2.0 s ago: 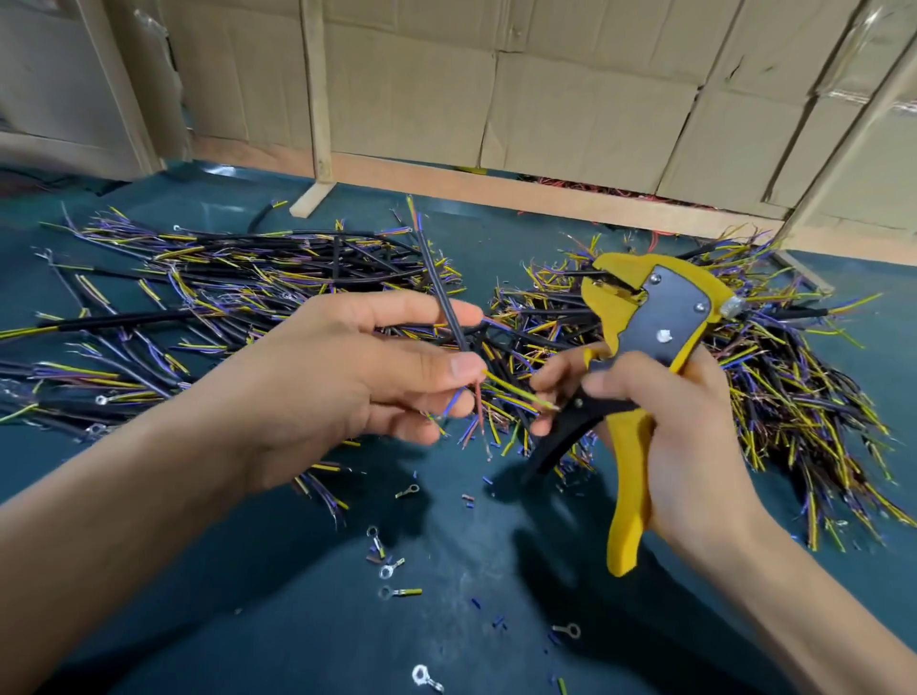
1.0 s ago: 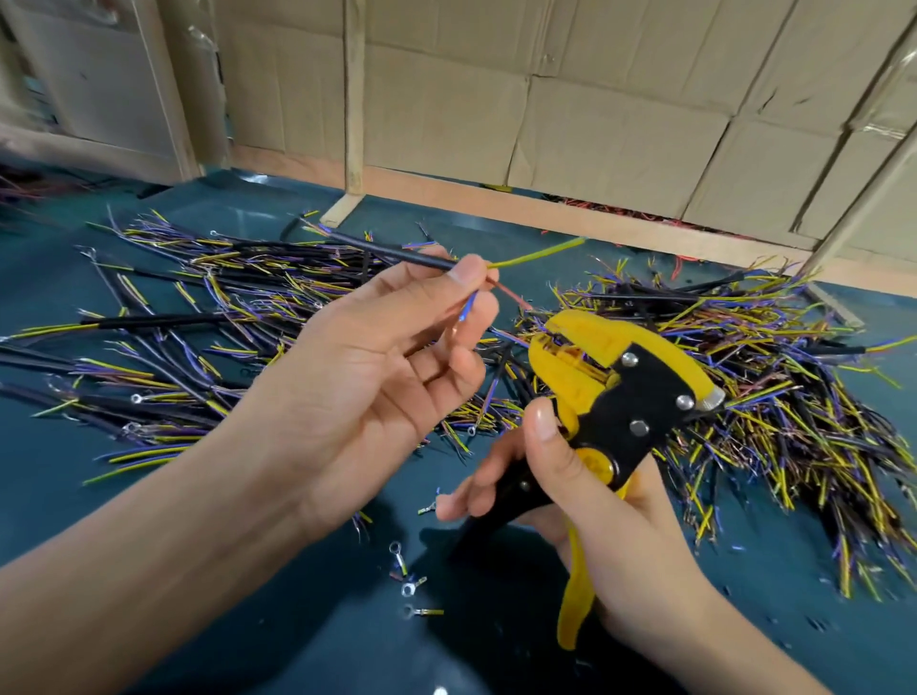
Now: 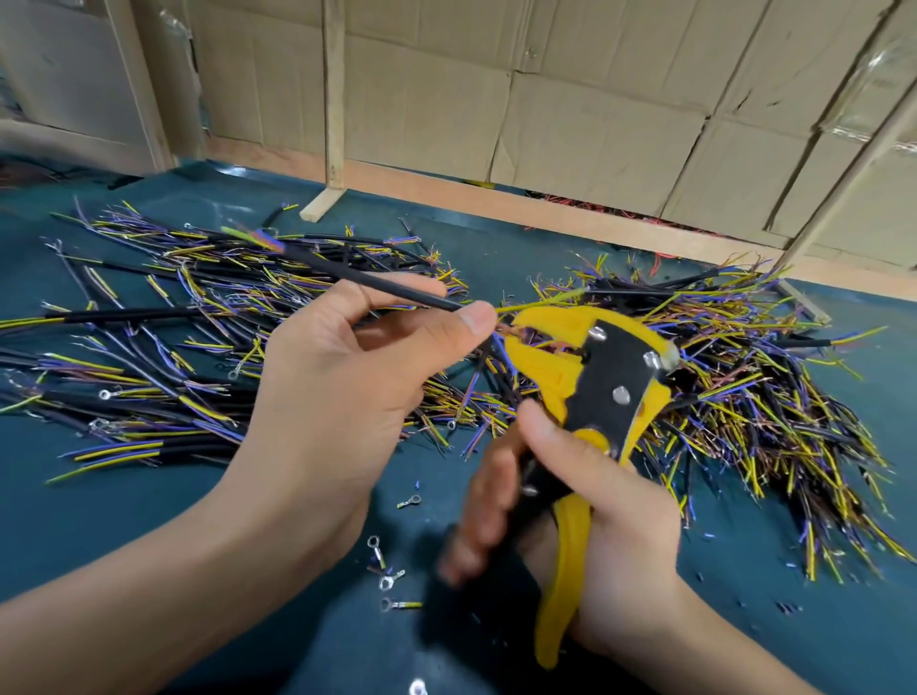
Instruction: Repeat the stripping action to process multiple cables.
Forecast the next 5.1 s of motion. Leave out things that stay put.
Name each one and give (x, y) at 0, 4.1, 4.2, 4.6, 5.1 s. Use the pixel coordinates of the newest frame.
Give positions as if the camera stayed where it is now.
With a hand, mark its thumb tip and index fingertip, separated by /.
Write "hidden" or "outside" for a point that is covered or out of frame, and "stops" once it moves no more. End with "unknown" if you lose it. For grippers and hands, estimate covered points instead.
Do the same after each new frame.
yellow and black wire stripper: (595, 430) hidden (665, 387) (673, 370) (671, 369)
short black three-core cable: (401, 291) (451, 281) (451, 282) (486, 305) (492, 321)
short black three-core cable: hidden (397, 460) (397, 460) (390, 454) (421, 371)
left hand: (514, 324)/(457, 286) (444, 259)/(433, 238) (478, 304)/(483, 293) (413, 473)/(415, 465) (451, 363)/(457, 347)

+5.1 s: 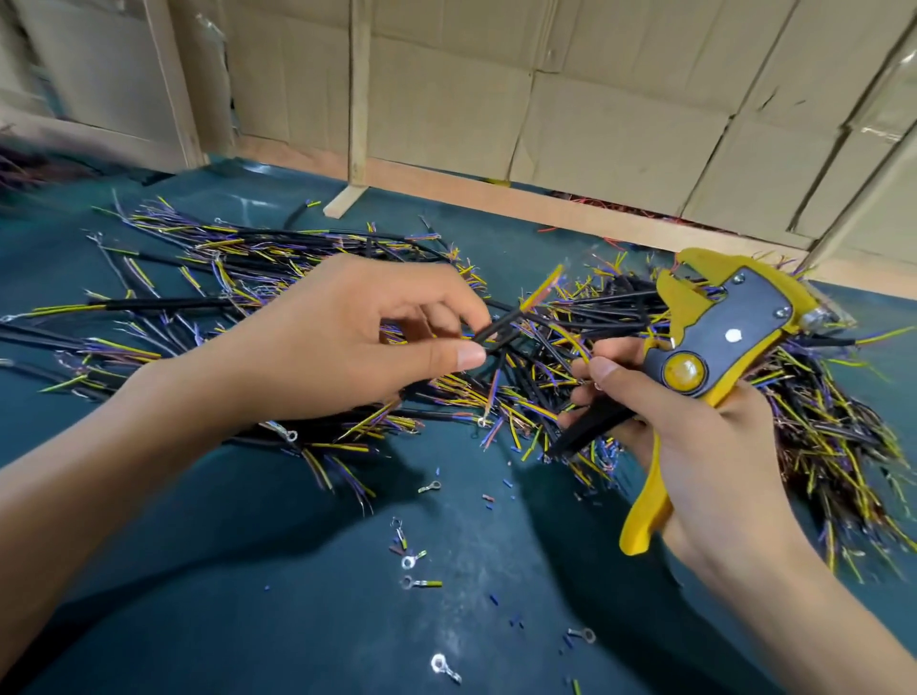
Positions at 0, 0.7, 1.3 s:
yellow and black wire stripper: (693, 361) (655, 367) (679, 362)
short black three-core cable: (516, 312) (509, 332) (531, 335)
short black three-core cable: (451, 355) (443, 295) (465, 341)
left hand: (477, 351)/(482, 336) (452, 247)/(462, 253) (472, 323)/(500, 276)
right hand: (592, 371)/(594, 366) (549, 388)/(571, 387) (600, 370)/(605, 392)

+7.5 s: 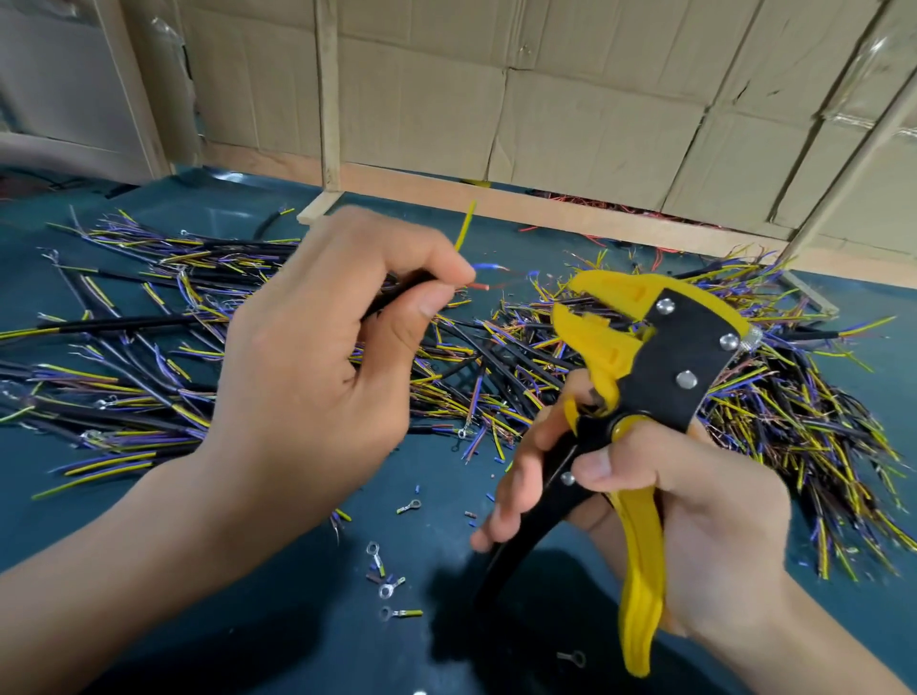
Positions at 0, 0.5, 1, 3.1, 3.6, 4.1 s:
yellow and black wire stripper: hidden hidden hidden (653, 396) (691, 386) (724, 377)

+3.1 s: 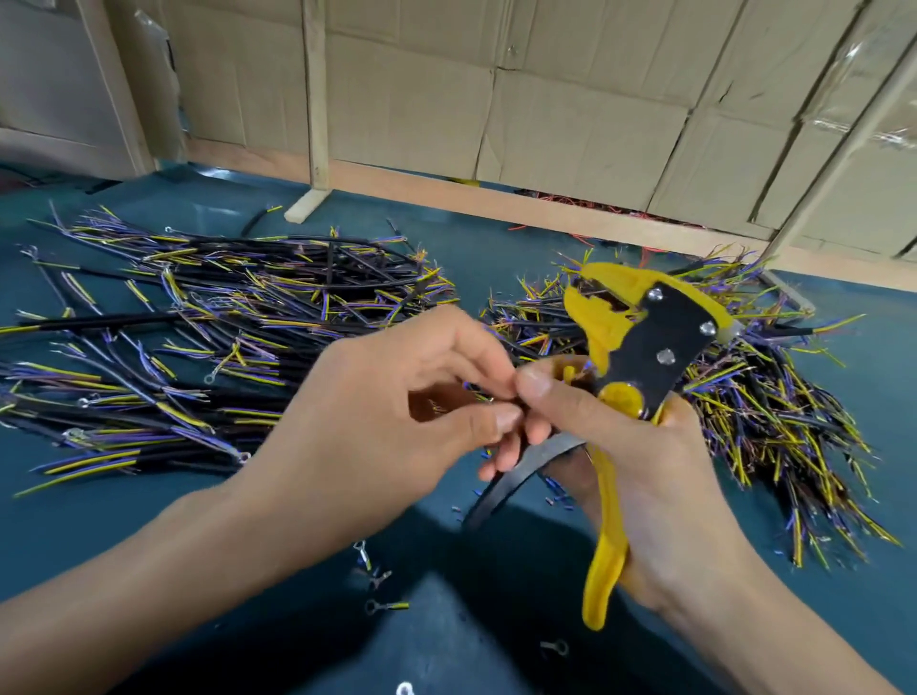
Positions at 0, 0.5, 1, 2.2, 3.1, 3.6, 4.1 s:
yellow and black wire stripper: (630, 390) (667, 380) (699, 372) (672, 387) (692, 384) (721, 365) (595, 413)
short black three-core cable: hidden hidden (362, 375) (395, 297) (443, 472) (489, 450) (426, 326)
left hand: (509, 417)/(509, 384) (367, 383)/(375, 329) (375, 384)/(382, 366) (389, 289)/(389, 322) unknown

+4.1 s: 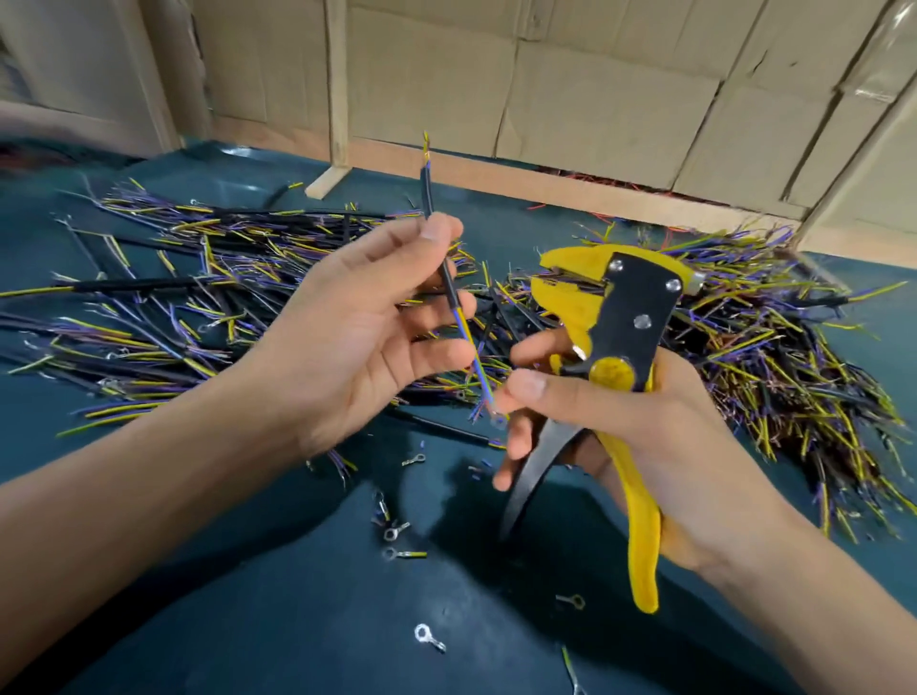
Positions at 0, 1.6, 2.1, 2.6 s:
yellow and black wire stripper: (616, 361) (620, 366) (608, 379) (632, 353)
short black three-core cable: (446, 275) (411, 256) (456, 291) (468, 278)
left hand: (449, 227)/(467, 231) (359, 163)/(371, 147) (456, 228)/(467, 226) (511, 350)/(518, 311)
right hand: (515, 391)/(506, 369) (513, 385)/(510, 360) (487, 421)/(511, 392) (519, 373)/(540, 347)

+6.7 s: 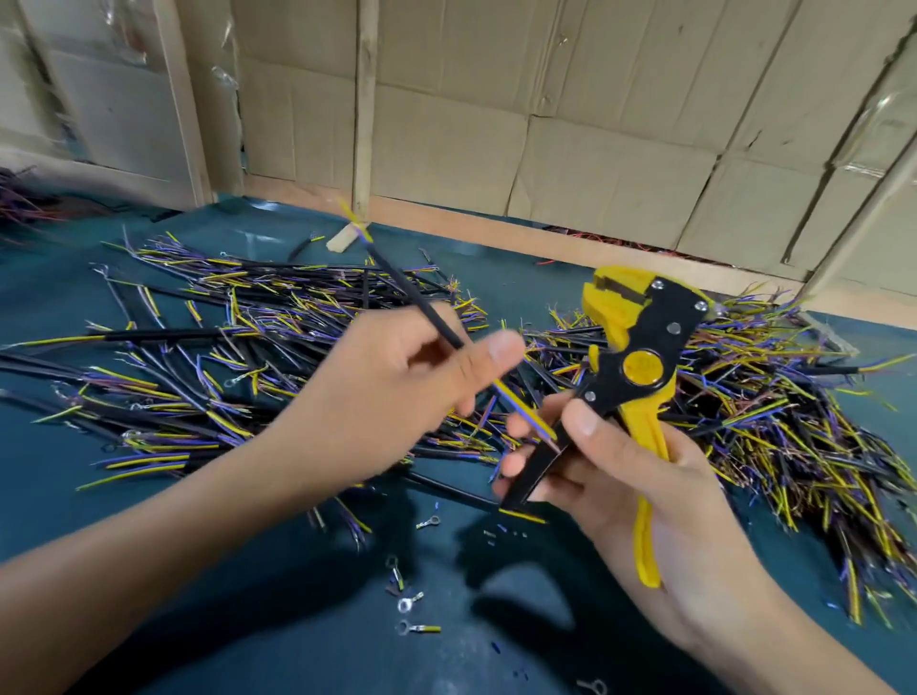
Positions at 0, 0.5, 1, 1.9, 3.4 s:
yellow and black wire stripper: (639, 370) (706, 349) (770, 329) (620, 395) (644, 337)
short black three-core cable: (437, 486) (441, 488) (501, 360) (526, 393) hidden
bunch of black cables: (229, 437) (229, 437) (229, 437) (229, 437) (386, 468)
left hand: (518, 337)/(471, 392) (457, 502)/(447, 466) (496, 348)/(505, 359) (331, 550)/(397, 456) (471, 418)/(449, 437)

